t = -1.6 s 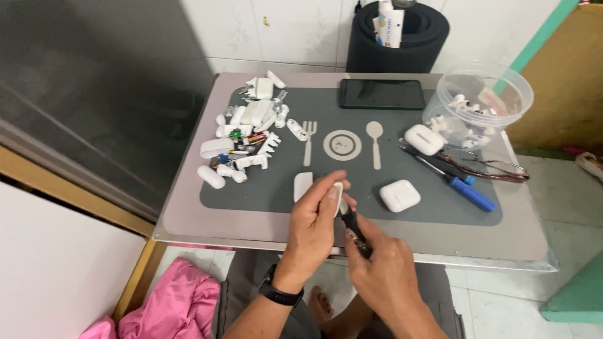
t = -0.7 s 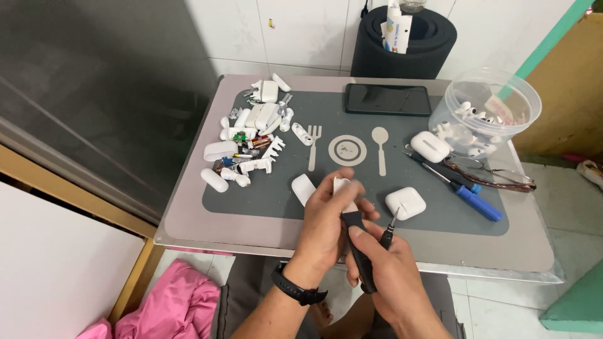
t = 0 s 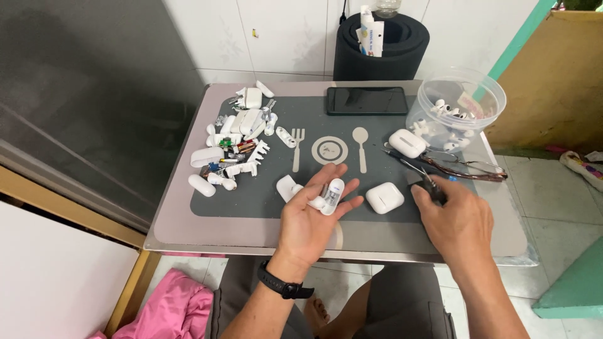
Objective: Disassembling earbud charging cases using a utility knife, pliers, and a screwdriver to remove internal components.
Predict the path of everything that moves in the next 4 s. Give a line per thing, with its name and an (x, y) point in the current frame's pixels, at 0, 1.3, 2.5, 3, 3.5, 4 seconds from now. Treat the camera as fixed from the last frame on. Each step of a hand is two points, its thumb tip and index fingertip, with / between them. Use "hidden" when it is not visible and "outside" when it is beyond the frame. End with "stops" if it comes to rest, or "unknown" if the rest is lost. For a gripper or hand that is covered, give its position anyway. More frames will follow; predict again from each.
black flat pry knife: (420, 190) (424, 205) stops
black precision screwdriver: (433, 189) (380, 204) (401, 217) (404, 216) (369, 222) (364, 223)
white earbud case body shell: (287, 188) (287, 188) (287, 188) (287, 188) (317, 196) (324, 207)
white earbud case lid: (326, 199) (305, 200) hidden hidden (271, 131) (271, 131)
small metal hinge piece: (333, 195) (336, 209) (300, 127) (292, 123) (284, 119) (284, 119)
left hand: (317, 187)/(335, 163) (317, 184)/(330, 170) (298, 126)/(303, 109) (293, 124)/(295, 114) (323, 225)/(316, 170) (326, 229)/(321, 181)
right hand: (419, 190)/(434, 183) (346, 206)/(340, 205) (376, 204)/(362, 193) (378, 202)/(364, 191) (341, 216)/(339, 202) (333, 220)/(334, 205)

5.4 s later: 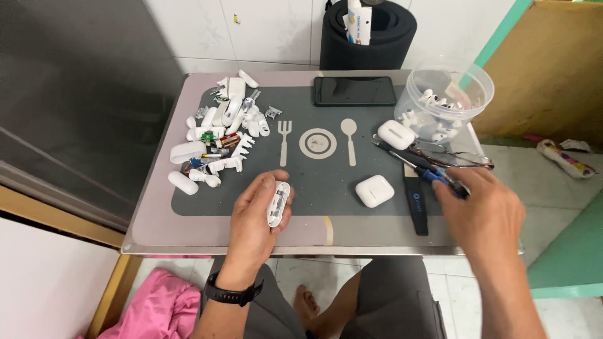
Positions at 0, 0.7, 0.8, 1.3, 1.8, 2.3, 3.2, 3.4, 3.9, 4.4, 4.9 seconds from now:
black precision screwdriver: (457, 187) (385, 268) (384, 268) (357, 264) (357, 261) (352, 255) (368, 251) (330, 187) (352, 195) (348, 203) (347, 200)
blue-handled screwdriver: (436, 178) (342, 255) (341, 255) (327, 251) (328, 249) (312, 249) (342, 228) (307, 188) (331, 183) (326, 189) (325, 187)
white earbud case body shell: (278, 204) (273, 204) (272, 204) (280, 209) (285, 207) (285, 202) (275, 191) (278, 198) (272, 205) (263, 207) (263, 214)
red circuit board and battery assembly: hidden hidden hidden hidden hidden hidden (289, 185) (286, 198) (299, 191) (294, 194) (292, 196)
left hand: (268, 181)/(284, 176) (264, 180)/(281, 178) (265, 181)/(282, 178) (277, 187)/(290, 184) (285, 190)/(294, 182) (277, 178)/(288, 177) (274, 175)/(279, 171) (273, 174)/(284, 176) (273, 186)/(277, 170) (289, 208)/(289, 187) (283, 213)/(289, 193)
right hand: (443, 189)/(452, 175) (355, 268)/(335, 244) (345, 269)/(328, 249) (328, 262)/(318, 243) (331, 261)/(321, 241) (318, 254)/(305, 238) (326, 230)/(325, 213) (289, 194)/(291, 192) (317, 187)/(315, 181) (311, 198)/(310, 185) (312, 196)/(306, 193)

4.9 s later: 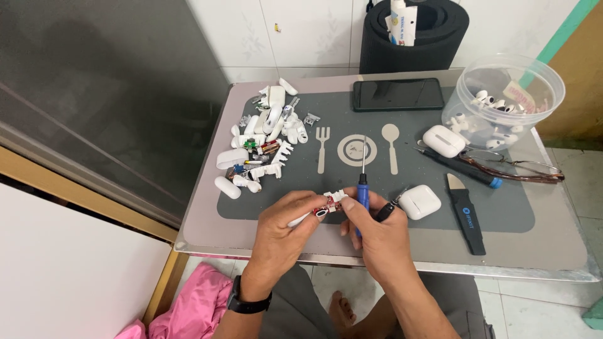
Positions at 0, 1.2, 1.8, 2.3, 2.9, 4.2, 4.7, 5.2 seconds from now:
black precision screwdriver: (386, 210) (402, 220) (487, 220) (483, 244) (442, 218) (434, 227) (430, 231) (400, 228)
blue-handled screwdriver: (363, 195) (385, 205) (463, 203) (439, 205) stops
white earbud case body shell: (299, 220) (303, 134) stops
red circuit board and battery assembly: (329, 203) (348, 216) (353, 218) (358, 223) stops
left hand: (319, 221)/(326, 200) (345, 230)/(351, 206) (355, 227)/(361, 212) (351, 233)/(359, 214) (355, 235)/(359, 215) (352, 234)/(357, 211) (350, 235)/(356, 215) (351, 235)/(357, 216)
right hand: (349, 204)/(343, 201) (367, 209)/(359, 213) (450, 206)/(465, 192) (463, 250)/(451, 224) (433, 210)/(420, 174) (438, 226)/(460, 212) (427, 227)/(451, 212) (399, 227)/(420, 211)

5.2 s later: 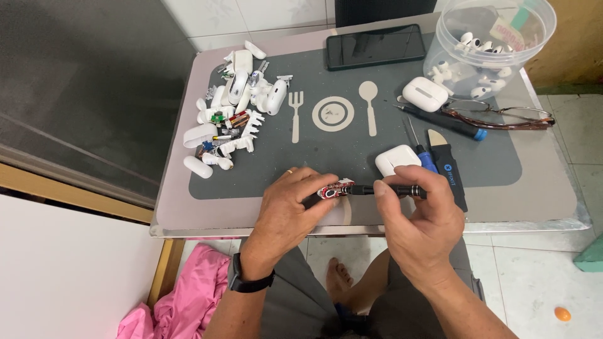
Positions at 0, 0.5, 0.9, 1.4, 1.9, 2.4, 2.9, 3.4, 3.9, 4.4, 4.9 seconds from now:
black precision screwdriver: (382, 190) (385, 190) (380, 192) (383, 191) (371, 188) (330, 186) hidden hidden hidden hidden (393, 180)
red circuit board and battery assembly: (334, 190) (334, 190) (334, 191) (335, 191) (331, 191) (317, 198) (317, 198) (317, 193) (316, 189) (316, 184) (328, 168)
left hand: (331, 203)/(336, 181) (332, 203)/(337, 182) (333, 203)/(338, 182) (333, 204)/(338, 182) (336, 202)/(337, 186) (327, 200)/(330, 195) (324, 200)/(323, 201) (325, 201)/(331, 188) (325, 198)/(318, 194) (327, 209)/(306, 163) (329, 179)/(325, 163)
right hand: (381, 189)/(402, 170) (383, 188)/(405, 170) (379, 192)/(399, 173) (382, 191)/(401, 171) (348, 178)/(363, 183) (331, 192)/(308, 175) (311, 191)/(303, 183) (307, 165)/(292, 160) (289, 180)/(283, 176) (316, 188)/(290, 170) (391, 173)/(386, 144)

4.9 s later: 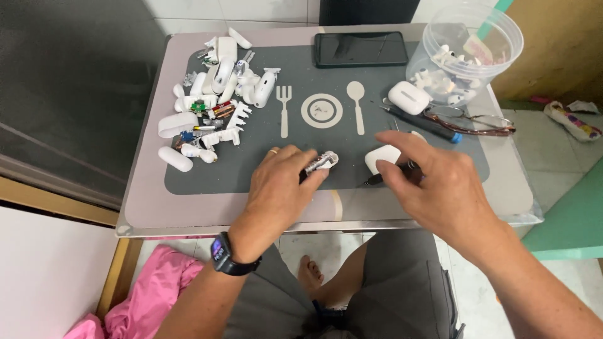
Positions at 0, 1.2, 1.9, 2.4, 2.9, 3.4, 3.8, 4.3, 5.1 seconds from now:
black precision screwdriver: (388, 173) (396, 183) (390, 179) (369, 169) (363, 163) (363, 166) (363, 169) (362, 173) hidden
red circuit board and battery assembly: (320, 163) (331, 188) (331, 187) (329, 190) stops
left hand: (322, 174)/(317, 159) (328, 199)/(333, 180) stops
right hand: (386, 167)/(383, 139) (396, 180)/(402, 148) (370, 178)/(370, 148) (358, 159)/(352, 160) (369, 165)/(334, 140) (352, 158)/(333, 150) (360, 171)/(325, 147) (349, 167)/(354, 172) (362, 177)/(325, 154)

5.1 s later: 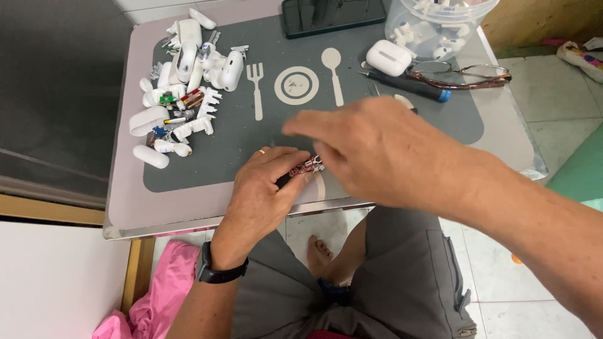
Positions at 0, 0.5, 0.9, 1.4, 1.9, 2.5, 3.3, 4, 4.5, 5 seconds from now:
black precision screwdriver: hidden hidden (334, 143) (347, 143) (373, 151) (367, 163) (392, 122) (414, 126) (444, 177) hidden
red circuit board and battery assembly: (305, 167) (309, 166) (309, 166) (307, 166) (306, 163) (286, 154) hidden hidden hidden (266, 154)
left hand: (310, 176)/(312, 159) (311, 177)/(311, 158) (311, 177)/(310, 160) (310, 178)/(309, 160) (306, 176)/(306, 154) (292, 160)/(297, 142) (311, 152)/(307, 155) (299, 157)/(300, 158) (304, 134)/(300, 140) (291, 65)/(288, 76)
right hand: (334, 149)/(288, 127) (327, 130)/(305, 121) (333, 153)/(298, 110) (350, 147)/(315, 104) (376, 152)/(366, 108) (372, 151)/(372, 131) (413, 143)/(422, 115) (440, 146)/(451, 113) (458, 170)/(465, 137) unknown

